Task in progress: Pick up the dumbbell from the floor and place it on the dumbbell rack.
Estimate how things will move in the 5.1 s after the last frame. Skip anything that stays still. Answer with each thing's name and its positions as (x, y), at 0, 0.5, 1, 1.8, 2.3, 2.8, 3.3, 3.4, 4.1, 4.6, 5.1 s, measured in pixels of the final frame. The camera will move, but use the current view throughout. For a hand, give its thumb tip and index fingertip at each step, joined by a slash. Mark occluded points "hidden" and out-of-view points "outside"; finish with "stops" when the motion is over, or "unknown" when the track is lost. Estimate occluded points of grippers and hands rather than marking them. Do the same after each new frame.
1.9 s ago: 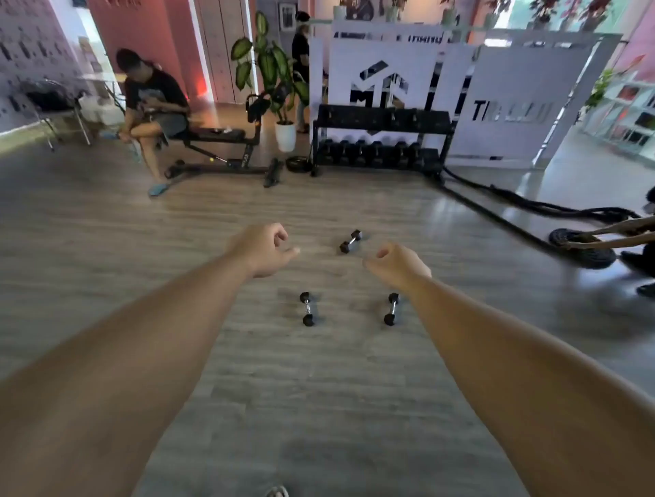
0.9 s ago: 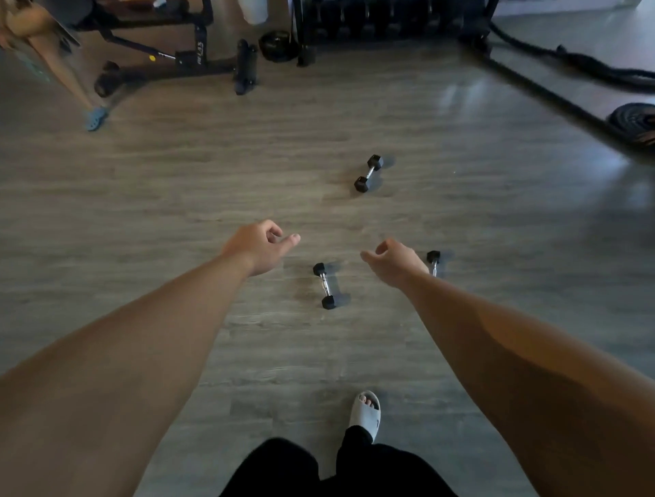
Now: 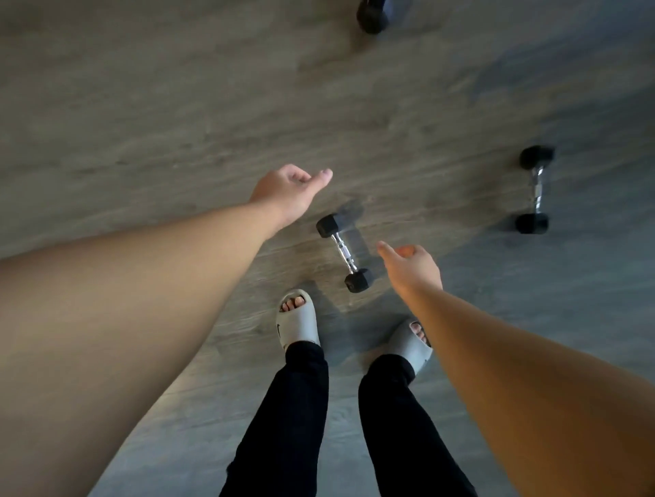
small black hex dumbbell: (343, 252) (344, 251) (343, 237) hidden hidden hidden hidden hidden hidden hidden outside
left hand: (334, 173)/(315, 191) (352, 225)/(335, 213) (338, 213)/(329, 197) unknown
right hand: (382, 241)/(392, 255) (357, 255)/(368, 266) (363, 250)/(365, 253) unknown

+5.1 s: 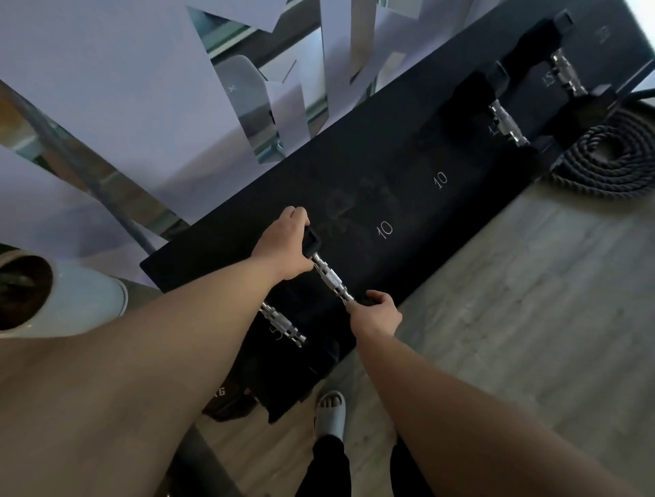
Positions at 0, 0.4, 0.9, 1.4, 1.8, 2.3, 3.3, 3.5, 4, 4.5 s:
medium black hex dumbbell: (283, 324) (283, 324) (283, 324) (283, 323) (281, 322) (294, 288) (454, 174) (457, 169) (456, 177) (456, 177)
left hand: (310, 265)/(306, 228) (303, 266)/(301, 237) (276, 283)/(265, 254) (261, 310)/(250, 261) (255, 313)/(241, 260) (271, 271)/(261, 217) (449, 142)/(443, 110) (447, 135)/(445, 110) (482, 109)/(468, 106) outside
right hand: (347, 300)/(365, 293) (363, 322)/(372, 307) (318, 327)/(336, 325) (302, 339)/(339, 336) (304, 340)/(342, 337) (319, 309)/(358, 309) (483, 192)/(503, 195) (497, 179)/(505, 179) (609, 132)/(602, 147) outside

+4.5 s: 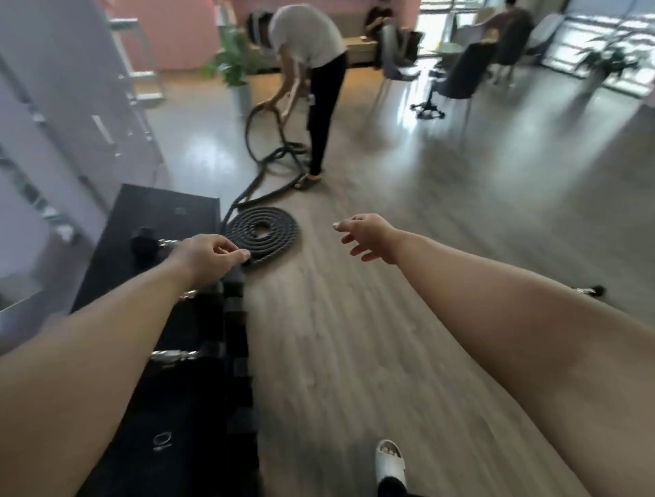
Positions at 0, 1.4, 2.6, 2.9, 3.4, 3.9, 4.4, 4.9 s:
medium black hex dumbbell: hidden (654, 328) (531, 356) (524, 365) (524, 328) (517, 250) (543, 239) (502, 338)
left hand: (257, 254)/(247, 261) (624, 283)/(607, 287) (526, 342)/(501, 346) (519, 357)/(499, 353) (514, 320)/(494, 317) (506, 243)/(479, 239) (532, 240)/(491, 242) (497, 341)/(437, 350)
right hand: (343, 227)/(347, 234) outside (549, 350)/(556, 355) (539, 358)/(544, 360) (537, 322)/(542, 324) (532, 246)/(532, 251) (546, 232)/(535, 235) (500, 322)/(485, 317)

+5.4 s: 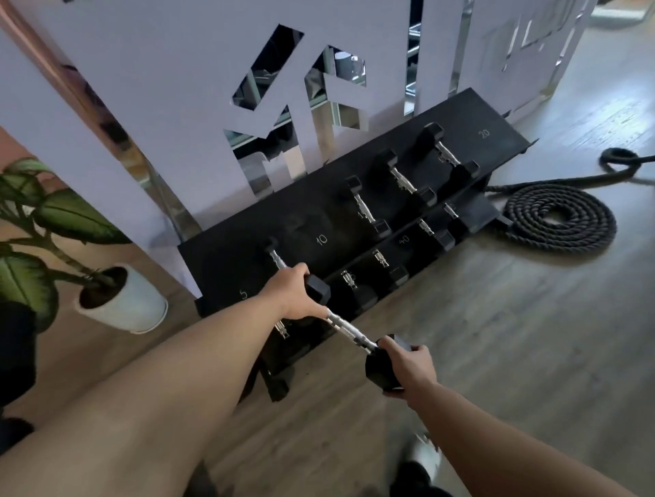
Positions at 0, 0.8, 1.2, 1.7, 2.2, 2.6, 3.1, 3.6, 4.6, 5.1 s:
medium black hex dumbbell: (350, 331) (320, 235) (318, 230) (324, 232) stops
left hand: (329, 309)/(310, 275) (307, 213)/(300, 193) (309, 210)/(306, 192) (307, 209)/(309, 200) (331, 181)/(330, 181) (444, 147)/(437, 152) outside unknown
right hand: (376, 337)/(395, 345) (334, 237)/(347, 251) (333, 237)/(351, 251) (340, 243)/(352, 250) (370, 217)/(381, 223) (495, 178)/(499, 189) outside unknown

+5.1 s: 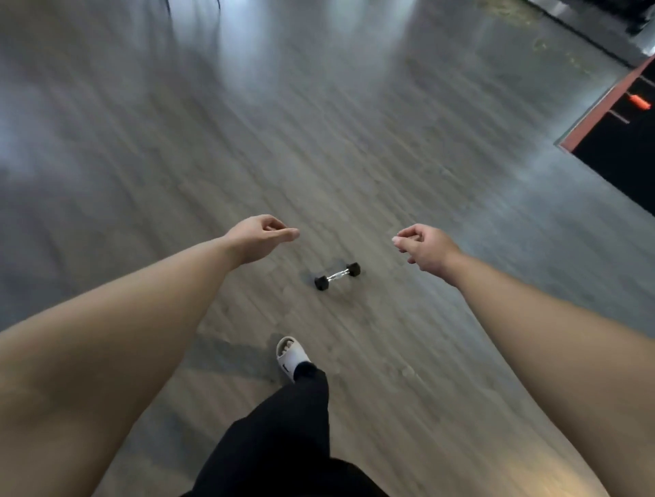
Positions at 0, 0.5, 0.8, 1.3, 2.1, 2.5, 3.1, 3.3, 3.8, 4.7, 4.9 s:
small black hex dumbbell: (338, 276) (338, 276) (338, 276) (338, 274) (309, 265) (192, 229) outside outside hidden hidden hidden
left hand: (300, 230)/(289, 235) (319, 196)/(310, 210) (313, 219)/(307, 230) (326, 264)/(314, 272) (295, 258)/(280, 265) (164, 241)/(131, 244) outside unknown
right hand: (391, 238)/(398, 241) (379, 192)/(381, 196) (357, 216)/(360, 219) (348, 256)/(355, 255) (316, 248)/(318, 243) (201, 203)/(204, 192) outside outside unknown

